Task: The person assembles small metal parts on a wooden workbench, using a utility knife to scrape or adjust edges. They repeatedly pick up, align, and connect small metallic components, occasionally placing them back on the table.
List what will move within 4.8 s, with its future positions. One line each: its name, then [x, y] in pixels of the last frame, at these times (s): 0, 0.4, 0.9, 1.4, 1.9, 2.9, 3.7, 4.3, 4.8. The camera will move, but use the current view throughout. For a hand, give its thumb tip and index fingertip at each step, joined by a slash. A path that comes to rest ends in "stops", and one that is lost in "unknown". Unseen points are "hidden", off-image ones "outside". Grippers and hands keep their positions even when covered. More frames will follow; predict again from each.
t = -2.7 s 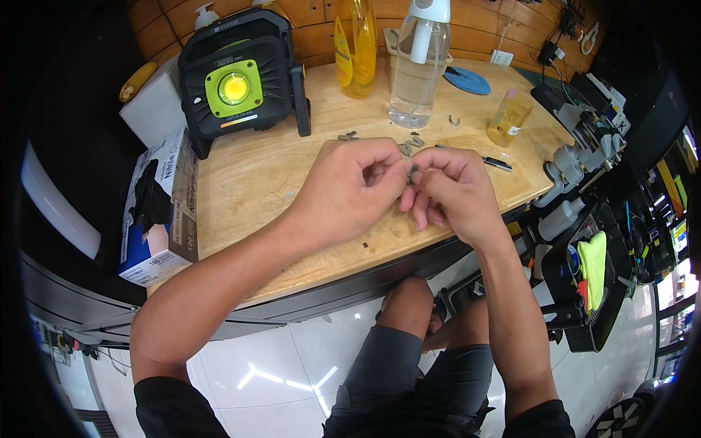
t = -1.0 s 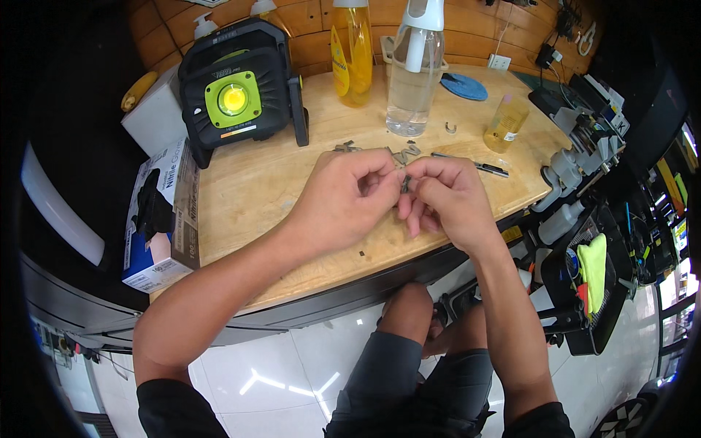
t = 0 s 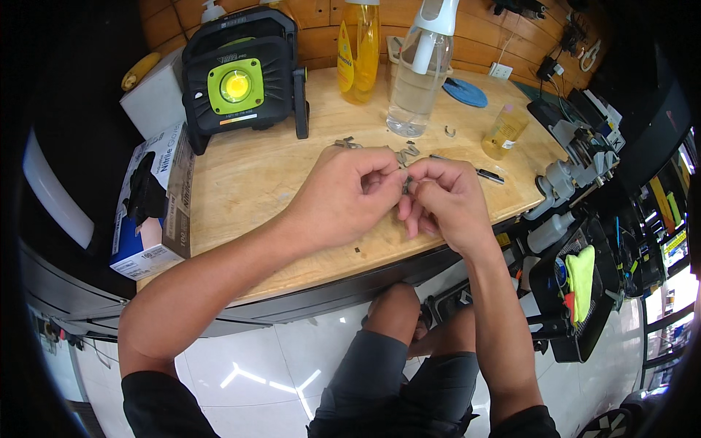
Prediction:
small curved metal piece: [406, 185] [406, 184] [405, 185] [401, 169] [401, 161] [402, 169] [397, 162] [402, 173] [386, 181]
left hand: [401, 178]/[384, 195] [401, 178]/[386, 194] [398, 180]/[382, 196] [394, 163]/[383, 184] [393, 159]/[383, 180] [397, 170]/[382, 190] [388, 156]/[377, 176] [396, 166]/[384, 187] [382, 168]/[374, 190]
right hand: [412, 186]/[399, 190] [411, 189]/[399, 192] [404, 188]/[397, 197] [409, 168]/[399, 170] [409, 162]/[401, 166] [397, 181]/[409, 181] [406, 170]/[402, 161] [415, 161]/[400, 168] [394, 184]/[389, 175]

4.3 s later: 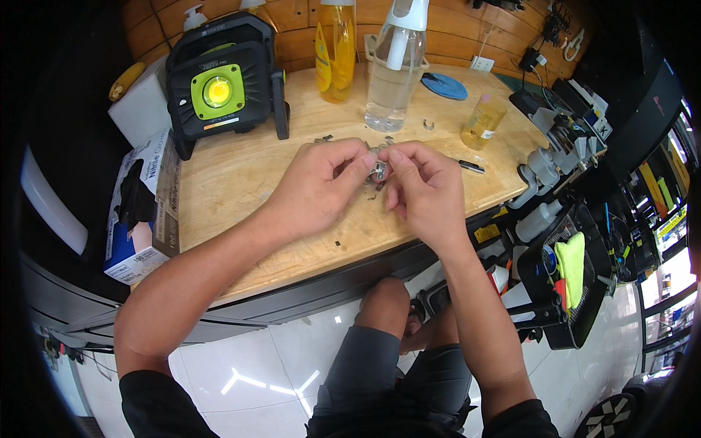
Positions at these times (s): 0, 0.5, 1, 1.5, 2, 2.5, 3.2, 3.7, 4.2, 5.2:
small curved metal piece: [379, 168] [364, 176] [367, 180] [363, 181] [366, 179] [375, 178] [376, 176] [378, 170] stops
left hand: [372, 161]/[362, 182] [359, 164]/[352, 185] [363, 167]/[356, 190] [359, 168]/[353, 188] [362, 168]/[357, 190] [370, 168]/[367, 184] stops
right hand: [391, 154]/[377, 163] [372, 178]/[367, 170] [375, 175]/[370, 174] [369, 178]/[365, 175] [375, 176]/[370, 176] [381, 173]/[377, 174] [384, 172]/[377, 172] [387, 162]/[375, 165] [384, 165]/[375, 164] [381, 169]/[374, 167]

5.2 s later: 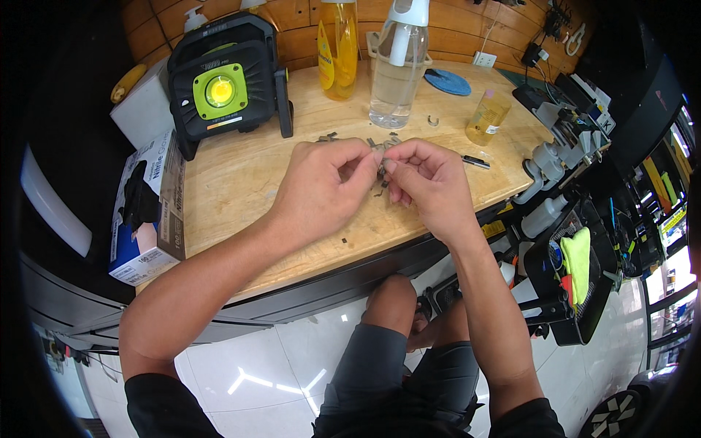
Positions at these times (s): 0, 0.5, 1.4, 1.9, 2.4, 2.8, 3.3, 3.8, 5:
small curved metal piece: [382, 166] [384, 165] [370, 165] [362, 151] [376, 149] [362, 132] [369, 147] [368, 152] [365, 154]
left hand: [375, 161]/[368, 171] [375, 158]/[367, 171] [367, 146]/[359, 171] [356, 138]/[350, 164] [366, 137]/[358, 164] [350, 126]/[350, 151] [361, 131]/[352, 140] [363, 137]/[359, 156] [356, 150]/[358, 159]
right hand: [387, 165]/[380, 163] [393, 167]/[382, 159] [377, 174]/[379, 159] [376, 169]/[380, 159] [399, 148]/[401, 137] [385, 123]/[387, 136] [378, 144]/[372, 159] stops

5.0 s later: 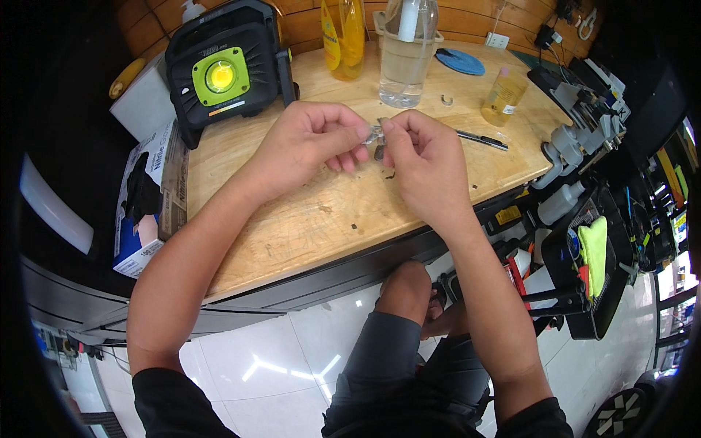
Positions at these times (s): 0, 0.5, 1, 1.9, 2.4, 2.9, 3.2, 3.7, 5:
left hand: [365, 130]/[368, 139] [367, 145]/[366, 153] [359, 139]/[368, 147] [359, 139]/[368, 146] [365, 137]/[370, 145] [361, 139]/[368, 146] [359, 136]/[367, 142] [363, 142]/[360, 141] [363, 121]/[354, 132]

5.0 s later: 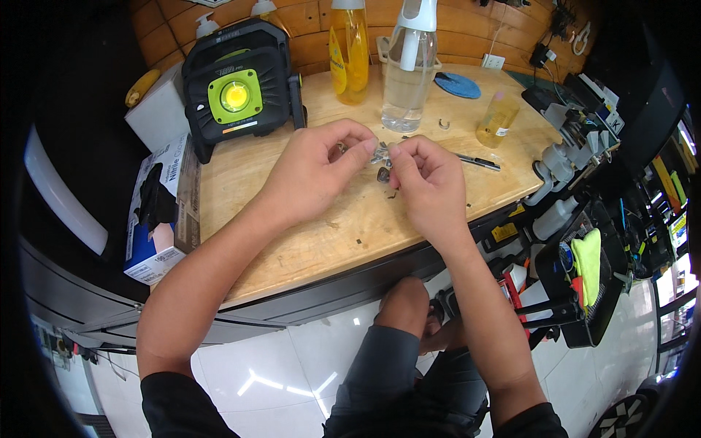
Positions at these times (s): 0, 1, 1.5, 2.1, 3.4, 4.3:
small curved metal piece: [382, 152] [435, 123] [434, 115] stops
left hand: [369, 146]/[359, 155] [341, 112]/[334, 119] [327, 132]/[328, 119] [339, 135]/[342, 126] [369, 159]/[364, 160] [364, 145]/[368, 161]
right hand: [391, 150]/[389, 164] [443, 116]/[447, 122] [443, 123]/[436, 116] [410, 152]/[399, 147] [373, 137]/[373, 133] [383, 144]/[376, 143]

